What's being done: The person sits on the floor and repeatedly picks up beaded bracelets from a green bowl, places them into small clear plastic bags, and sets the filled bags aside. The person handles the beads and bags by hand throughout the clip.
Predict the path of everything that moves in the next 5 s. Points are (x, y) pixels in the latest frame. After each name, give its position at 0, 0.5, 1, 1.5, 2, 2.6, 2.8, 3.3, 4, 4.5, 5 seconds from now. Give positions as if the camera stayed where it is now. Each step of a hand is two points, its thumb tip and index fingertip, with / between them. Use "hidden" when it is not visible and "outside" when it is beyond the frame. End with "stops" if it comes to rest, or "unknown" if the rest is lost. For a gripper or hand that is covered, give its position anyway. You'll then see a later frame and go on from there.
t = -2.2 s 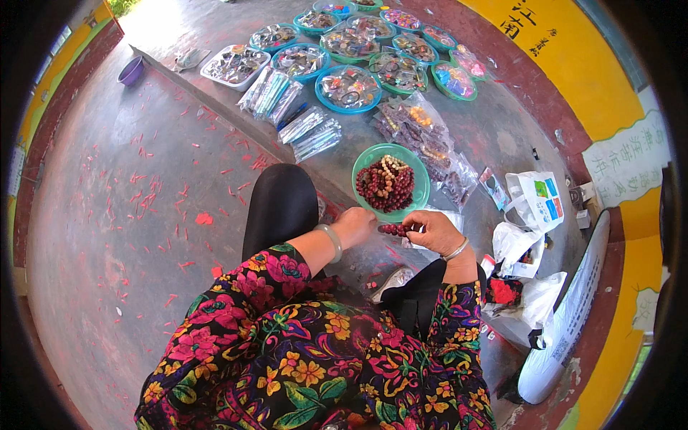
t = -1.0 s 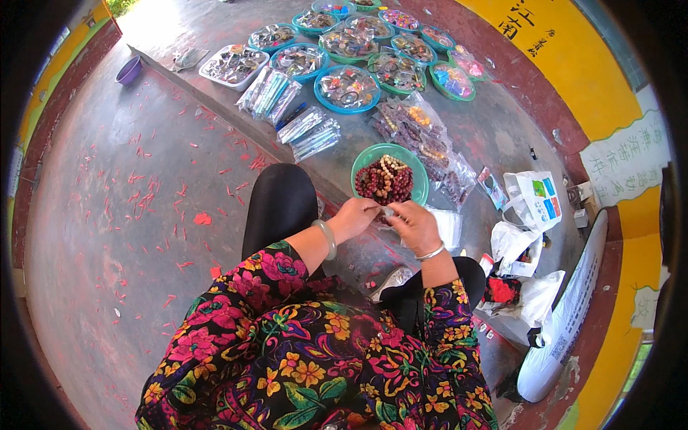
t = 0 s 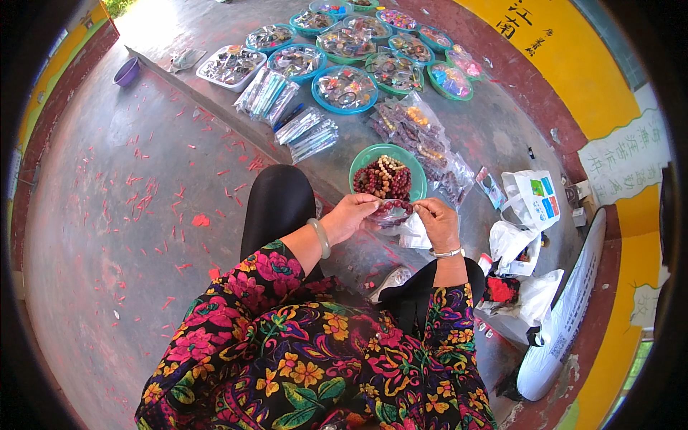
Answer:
dark red bead bracelet: (390, 212) (391, 214) (405, 232) (394, 220) (439, 213) (453, 187) stops
small clear zip bag: (390, 216) (393, 213) (413, 209) (393, 200) (445, 202) (458, 180) stops
left hand: (376, 202)/(385, 204) (380, 202)/(384, 204) (388, 232)/(397, 224) (380, 211)/(389, 206) (376, 223)/(378, 225) (381, 236)/(382, 238) (382, 238)/(382, 237) (374, 251)/(371, 246) (368, 253)/(363, 248) (369, 253)/(365, 247) (374, 231)/(376, 224)
right hand: (418, 208)/(418, 204) (422, 201)/(421, 199) (454, 191)/(449, 188) (415, 209)/(411, 208) (457, 205)/(454, 203) (468, 205)/(464, 206) (460, 216)/(456, 217) (443, 249)/(442, 249) (429, 242)/(431, 241) (446, 238)/(447, 242) (466, 213)/(458, 210)

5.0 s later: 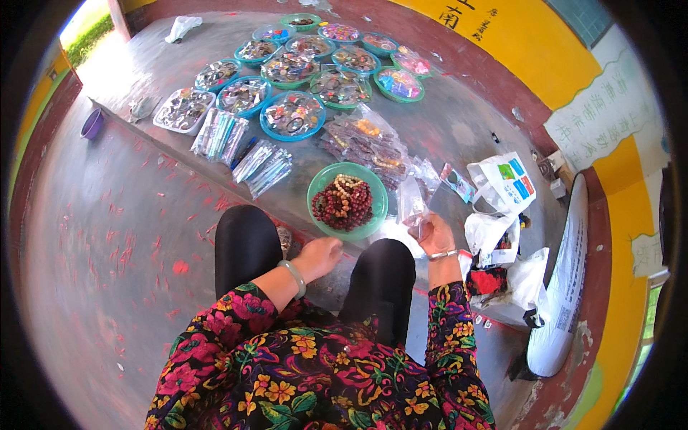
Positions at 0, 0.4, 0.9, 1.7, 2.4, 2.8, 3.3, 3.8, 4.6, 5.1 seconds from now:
small clear zip bag: (412, 206) (346, 236) (335, 261) (334, 246) (335, 221) (332, 226) (338, 235) (338, 236) (336, 240) (336, 245)
left hand: (339, 252)/(340, 245) (324, 224)/(323, 198) (323, 223)/(323, 220) (327, 229)/(323, 223) (341, 236)/(341, 239) (339, 236)/(342, 238) (335, 236)/(338, 236) (337, 239)/(337, 239) (337, 238)/(338, 239) (329, 238)/(327, 235)
right hand: (429, 217)/(421, 216) (367, 237)/(351, 234) (353, 251)/(346, 255) (357, 246)/(355, 244) (345, 244)/(350, 242) (348, 239)/(351, 242) (353, 236)/(353, 238) (346, 244)/(347, 243) (353, 242)/(353, 238) (353, 239)/(354, 240)

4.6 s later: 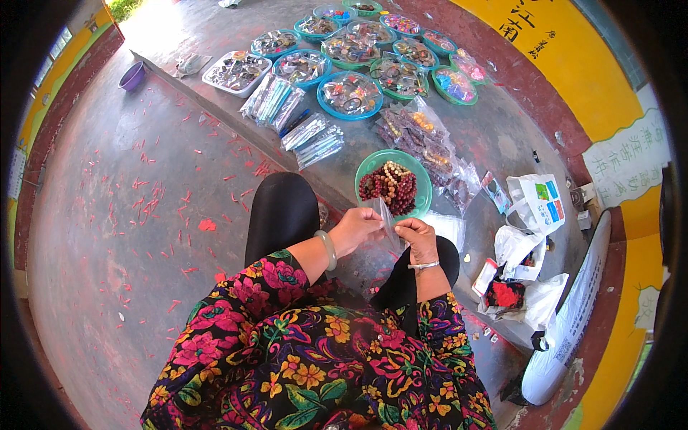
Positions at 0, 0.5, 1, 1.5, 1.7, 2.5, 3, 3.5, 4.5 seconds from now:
small clear zip bag: (381, 224) (379, 229) (377, 235) (378, 245) (375, 250) (374, 241) (376, 238) (377, 243) (385, 208)
dark red bead bracelet: hidden hidden hidden hidden hidden (406, 193) (397, 218) (388, 225) (380, 227)
left hand: (383, 222)/(384, 222) (373, 221)/(371, 217) (364, 225)/(372, 215) (367, 222)/(364, 225) (367, 221)/(363, 226) (365, 220)/(363, 221) (371, 219)/(368, 218) (375, 222)/(373, 223) (360, 189)/(367, 188)
right hand: (397, 229)/(398, 225) (397, 225)/(397, 227) (390, 233)/(393, 231) (398, 206)/(397, 201) (398, 200)/(403, 186) (415, 192)/(413, 184) (411, 218)/(406, 210) (395, 230)/(388, 224) (398, 221)/(394, 219)

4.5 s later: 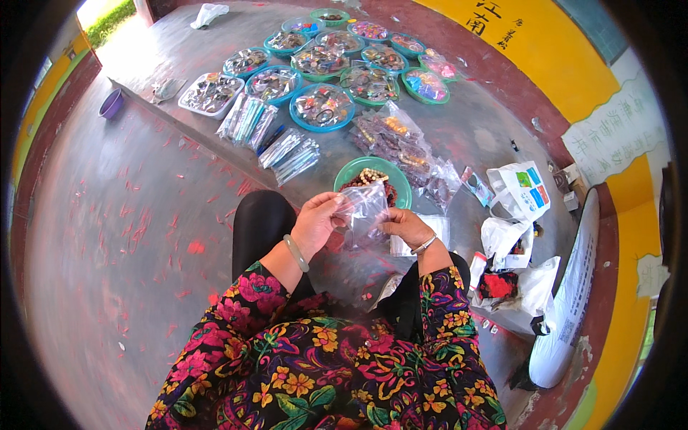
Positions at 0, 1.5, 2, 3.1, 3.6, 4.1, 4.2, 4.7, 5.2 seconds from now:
small clear zip bag: (362, 215) (439, 181) stops
dark red bead bracelet: (360, 234) (435, 188) stops
small clear zip bag: hidden hidden hidden (427, 234) (411, 199) (366, 227) (365, 233) (361, 225) (354, 216)
left hand: (337, 200)/(343, 198) (359, 216)/(367, 225) (360, 223)/(365, 231) (361, 229)/(364, 235) (361, 221)/(361, 214) (352, 212)/(355, 212) (355, 217)/(357, 216) (354, 213)/(350, 203) (359, 223)/(362, 226)
right hand: (378, 227)/(374, 225) (444, 220)/(440, 220) (411, 253)/(415, 242) (421, 251)/(423, 254) (427, 212)/(422, 206) (381, 226)/(378, 214) (383, 229)/(380, 218) (377, 226)/(377, 225) (368, 226)/(370, 227)

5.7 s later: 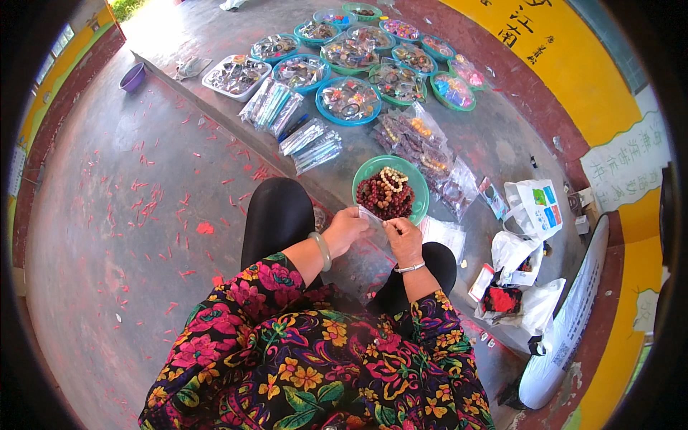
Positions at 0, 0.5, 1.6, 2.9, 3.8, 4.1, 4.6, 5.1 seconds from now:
small clear zip bag: (371, 227) (375, 234) (372, 260) (374, 244) (383, 221) (385, 215) (391, 191) (429, 192)
cream bead bracelet: (392, 178) (392, 178) (391, 180) (386, 218) (381, 231) (380, 235) (392, 214) (424, 205)
left hand: (369, 220)/(372, 216) (358, 226)/(366, 213) (371, 241)/(368, 242) (368, 219)/(367, 222) (371, 210)/(373, 215) (362, 192)/(370, 194) (374, 215)/(377, 218) (377, 223)/(379, 227)
right hand: (386, 224)/(389, 225) (394, 222)/(398, 222) (392, 200)/(398, 188) (403, 218)/(401, 212) (408, 224)/(405, 198) (396, 240)/(388, 229) (403, 208)/(400, 204) (438, 202)/(437, 198)

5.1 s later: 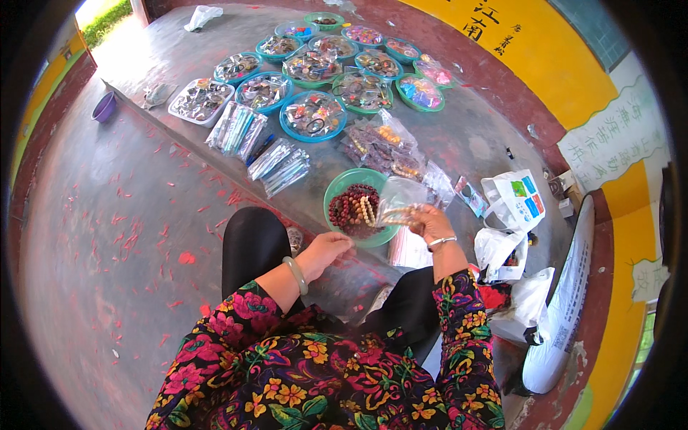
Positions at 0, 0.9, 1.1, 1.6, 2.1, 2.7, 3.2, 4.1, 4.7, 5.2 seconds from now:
small clear zip bag: (402, 202) (431, 180) (431, 180) (432, 180) (434, 185) stops
cream bead bracelet: (398, 216) (427, 190) (427, 190) (426, 192) (428, 196) (431, 192) stops
small clear zip bag: hidden hidden hidden hidden hidden hidden hidden hidden (378, 207) (339, 216)
left hand: (350, 242)/(353, 245) (354, 249)/(357, 253) (351, 250)/(354, 254) (355, 254)/(356, 258) (358, 254)/(359, 258) (353, 257)/(354, 260) (347, 256)/(348, 258) (262, 224)/(267, 224) (308, 222)/(314, 221) (350, 230)/(353, 230)
right hand: (412, 212)/(410, 207) (422, 239)/(419, 238) (418, 239)/(416, 240) (433, 202)/(435, 201) (440, 198)/(436, 200) (424, 229)/(424, 232) (410, 252)/(411, 256) (443, 258)/(440, 257) (382, 210)/(377, 214) (361, 232)/(360, 228)

